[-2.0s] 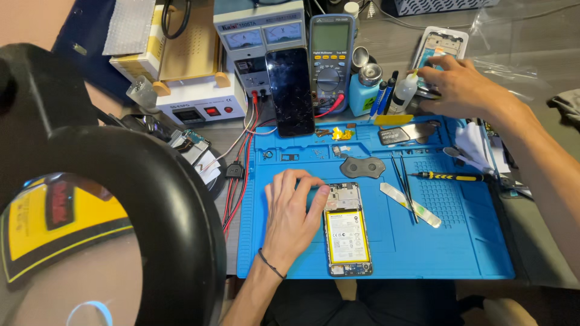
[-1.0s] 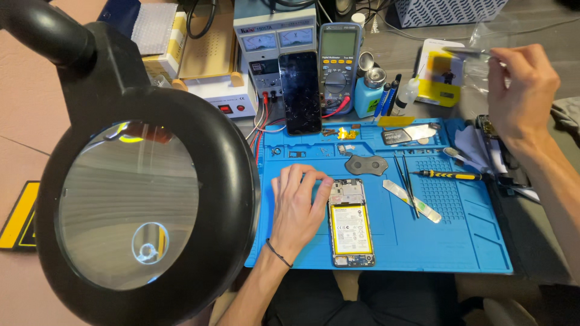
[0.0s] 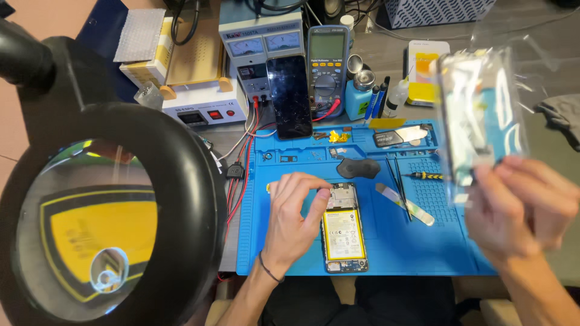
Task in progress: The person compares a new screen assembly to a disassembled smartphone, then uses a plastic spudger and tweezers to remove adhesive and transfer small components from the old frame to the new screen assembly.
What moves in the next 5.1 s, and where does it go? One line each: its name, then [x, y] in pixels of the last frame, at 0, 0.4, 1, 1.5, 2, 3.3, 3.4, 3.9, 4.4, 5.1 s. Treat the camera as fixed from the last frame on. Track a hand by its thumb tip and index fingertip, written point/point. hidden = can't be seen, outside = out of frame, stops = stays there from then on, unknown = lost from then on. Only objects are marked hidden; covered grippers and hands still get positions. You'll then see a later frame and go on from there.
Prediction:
new screen assembly with blue backing: [478, 118] [372, 234] [371, 253] [352, 240] [358, 268] [372, 264] [376, 272] [379, 276] [377, 271] [383, 278]
clear plastic sleeve: [480, 125] [378, 245] [376, 261] [366, 267] [365, 288] [379, 294] [379, 295] [379, 300] stops
left hand: [327, 196]/[330, 196] [325, 199]/[334, 199] [335, 210]/[341, 210] [320, 200]/[328, 201] [340, 217]/[341, 219] [331, 210]/[350, 209] [327, 205]/[343, 203] [321, 209]/[314, 198] [335, 223]/[337, 221] [276, 190]/[276, 188]
right hand: [500, 168]/[482, 173] [408, 294]/[399, 291] outside/[399, 320] outside/[395, 319] outside/[384, 294] outside/[384, 297] outside/[387, 294] outside/[383, 297] outside/[382, 304] outside/[384, 307]

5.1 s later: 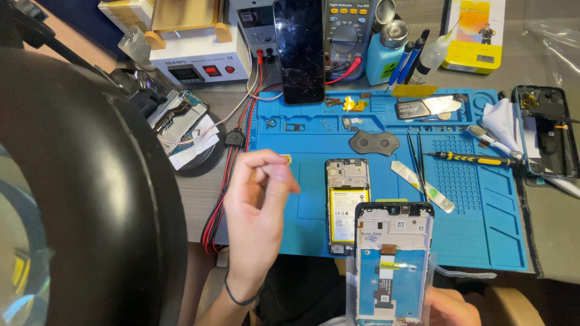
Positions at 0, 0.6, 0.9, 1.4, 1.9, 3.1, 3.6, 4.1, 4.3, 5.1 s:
new screen assembly with blue backing: [391, 266] [391, 267] [391, 268] [390, 267] [392, 263] [389, 256] [395, 271] [398, 275] [399, 276] [393, 269]
clear plastic sleeve: [390, 290] [390, 290] [390, 290] [388, 290] [390, 290] [387, 289] [390, 296] [392, 301] [393, 301] [389, 296]
left hand: [283, 173]/[283, 170] [296, 177]/[289, 170] [283, 173]/[301, 164] [321, 192]/[339, 181] [372, 258]/[384, 233] [385, 254]/[394, 220] [390, 286]/[393, 245] [388, 292]/[392, 255] [388, 292]/[390, 258] [386, 274]/[393, 242]
right hand: outside/[390, 295] outside/[389, 299] outside/[390, 300] outside/[388, 298] [393, 322]/[387, 289] [391, 315]/[386, 287] [389, 322]/[391, 282] [387, 323]/[391, 289] [388, 320]/[391, 292] [389, 319]/[389, 285]

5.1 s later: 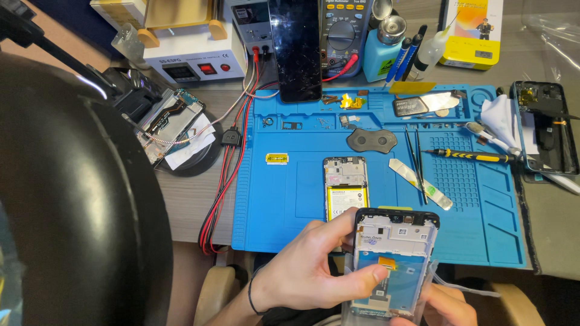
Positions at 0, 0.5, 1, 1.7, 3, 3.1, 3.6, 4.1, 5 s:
right hand: [386, 317]/[386, 283] [385, 316]/[384, 287] [385, 317]/[382, 287] [384, 323]/[383, 291] [397, 313]/[387, 307] [396, 320]/[386, 303] [396, 318]/[386, 303] stops

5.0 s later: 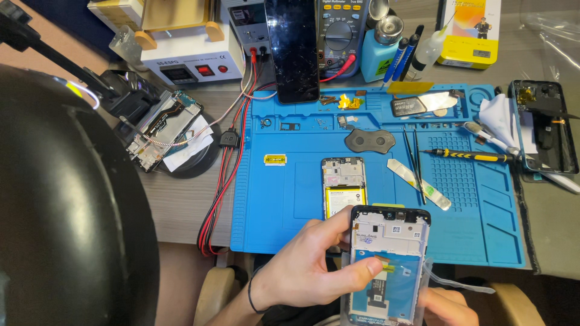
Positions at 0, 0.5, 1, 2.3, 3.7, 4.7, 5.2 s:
new screen assembly with blue backing: [386, 269] [378, 248] [350, 222] [495, 197] [403, 202] [398, 206] [398, 207]
clear plastic sleeve: [383, 294] [377, 285] [359, 272] [475, 256] [416, 252] [407, 253] [407, 253]
left hand: [378, 268]/[384, 242] [339, 201]/[408, 208] [307, 181]/[387, 199] [270, 159]/[295, 165] [318, 182]/[322, 164] stops
right hand: [396, 314]/[384, 308] [396, 313]/[385, 273] [376, 323]/[362, 295] [481, 283]/[476, 239] [425, 268]/[421, 227] [418, 274]/[427, 208] [418, 275]/[427, 209]

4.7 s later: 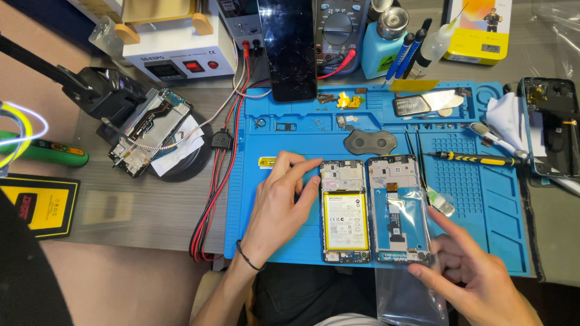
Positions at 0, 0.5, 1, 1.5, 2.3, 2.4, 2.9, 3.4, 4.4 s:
clear plastic sleeve: [408, 258] [408, 258] [408, 258] [407, 258] [407, 258] [407, 259] [407, 259] [409, 260] [408, 272]
right hand: [419, 281]/[429, 211] [419, 281]/[429, 212] [418, 282]/[429, 212] [417, 282]/[430, 213] [418, 282]/[429, 213] [417, 282]/[429, 213] [418, 282]/[429, 214] [420, 279]/[428, 213] [428, 296]/[435, 235]

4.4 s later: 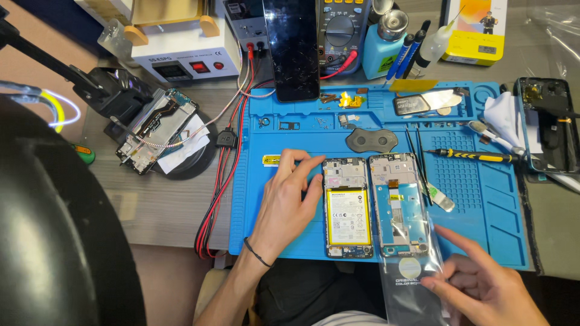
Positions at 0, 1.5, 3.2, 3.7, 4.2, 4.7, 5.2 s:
new screen assembly with blue backing: [399, 205] [408, 216] stops
clear plastic sleeve: [411, 267] [415, 295] [537, 245] [533, 205] stops
disassembled phone with yellow-edged battery: [348, 208] [348, 208] [348, 208] [347, 208] [351, 217] [351, 204] [340, 150]
left hand: [319, 182]/[324, 164] [320, 183]/[324, 163] [323, 174]/[320, 152] [327, 170]/[329, 163] [339, 216]/[339, 179] [350, 231]/[348, 191] [296, 154]/[373, 127]
right hand: [430, 291]/[436, 231] [435, 314]/[443, 263] [558, 249]/[572, 211] [365, 270]/[376, 255] [361, 269]/[379, 258] [366, 269]/[395, 247] [366, 251]/[403, 206]

